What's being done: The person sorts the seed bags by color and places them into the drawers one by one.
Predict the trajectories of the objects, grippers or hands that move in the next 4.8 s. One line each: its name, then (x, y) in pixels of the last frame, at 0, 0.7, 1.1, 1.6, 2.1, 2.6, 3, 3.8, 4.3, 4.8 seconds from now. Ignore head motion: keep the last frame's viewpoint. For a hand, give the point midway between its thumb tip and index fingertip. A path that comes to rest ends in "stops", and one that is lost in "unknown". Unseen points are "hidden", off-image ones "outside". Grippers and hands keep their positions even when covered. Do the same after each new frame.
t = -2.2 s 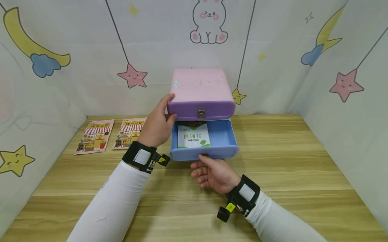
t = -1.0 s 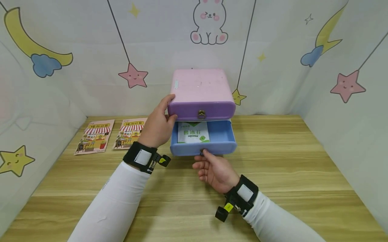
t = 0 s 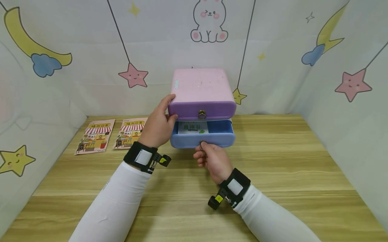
blue plastic drawer: (203, 137) (202, 132) (203, 127) (203, 125) (204, 123) (203, 123) (203, 123) (194, 124) stops
right hand: (196, 146) (195, 139) (195, 135) (194, 133) (194, 132) (195, 131) (195, 132) (202, 125) (203, 117) (199, 118)

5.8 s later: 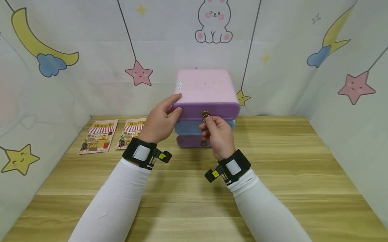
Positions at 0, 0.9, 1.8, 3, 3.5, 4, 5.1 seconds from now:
purple plastic drawer with ring pull: (206, 111) (207, 112) (207, 116) (208, 121) (208, 123) (208, 124) (208, 128)
right hand: (202, 119) (204, 122) (203, 128) (205, 136) (206, 140) (207, 143) (205, 149)

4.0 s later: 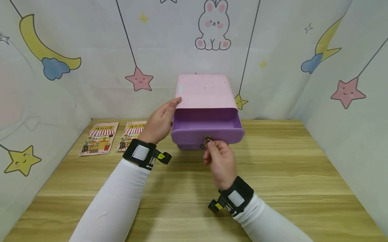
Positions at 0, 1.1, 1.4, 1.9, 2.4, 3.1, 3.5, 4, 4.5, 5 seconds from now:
left hand: (175, 101) (174, 102) (174, 102) (174, 102) (174, 102) (164, 105) (153, 110) (140, 120) (134, 136) (135, 144)
right hand: (206, 145) (204, 151) (204, 153) (205, 155) (205, 155) (215, 152) (210, 170) (237, 151) (252, 143) (256, 139)

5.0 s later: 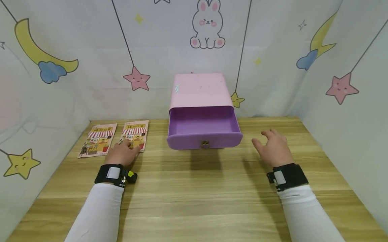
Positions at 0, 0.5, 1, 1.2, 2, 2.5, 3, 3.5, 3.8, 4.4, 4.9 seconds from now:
pink seed bag with striped awning picture: (133, 135) (136, 138) (134, 140) (132, 140) (129, 133) (126, 123) (125, 111) (132, 95) (136, 85) (155, 77) (162, 77)
left hand: (134, 144) (132, 149) (130, 148) (130, 147) (122, 137) (117, 130) (117, 120) (121, 108) (126, 102) (147, 100) (158, 104)
right hand: (253, 135) (254, 132) (253, 132) (253, 132) (254, 129) (250, 126) (250, 119) (252, 109) (250, 105) (240, 102) (222, 104)

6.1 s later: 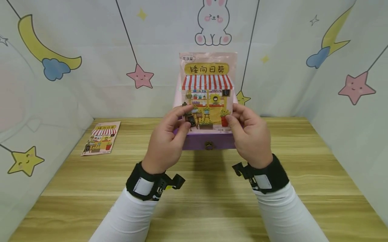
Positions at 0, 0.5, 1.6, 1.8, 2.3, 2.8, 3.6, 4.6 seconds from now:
pink seed bag with striped awning picture: (208, 92) (215, 92) (222, 105) (222, 111) (222, 123) (222, 130) (223, 134) (223, 123)
left hand: (189, 115) (178, 113) (159, 110) stops
right hand: (223, 111) (231, 108) (239, 110) (239, 113) (239, 119) (240, 125) (239, 126) (236, 121)

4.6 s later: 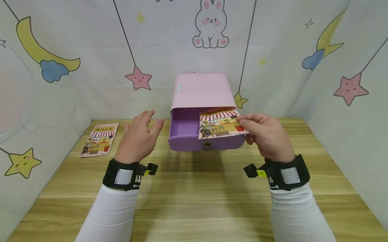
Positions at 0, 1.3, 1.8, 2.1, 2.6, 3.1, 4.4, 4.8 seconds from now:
pink seed bag with striped awning picture: (220, 124) (215, 120) (215, 121) (210, 121) stops
right hand: (234, 121) (227, 117) (228, 116) (232, 115) (240, 110) (243, 110) unknown

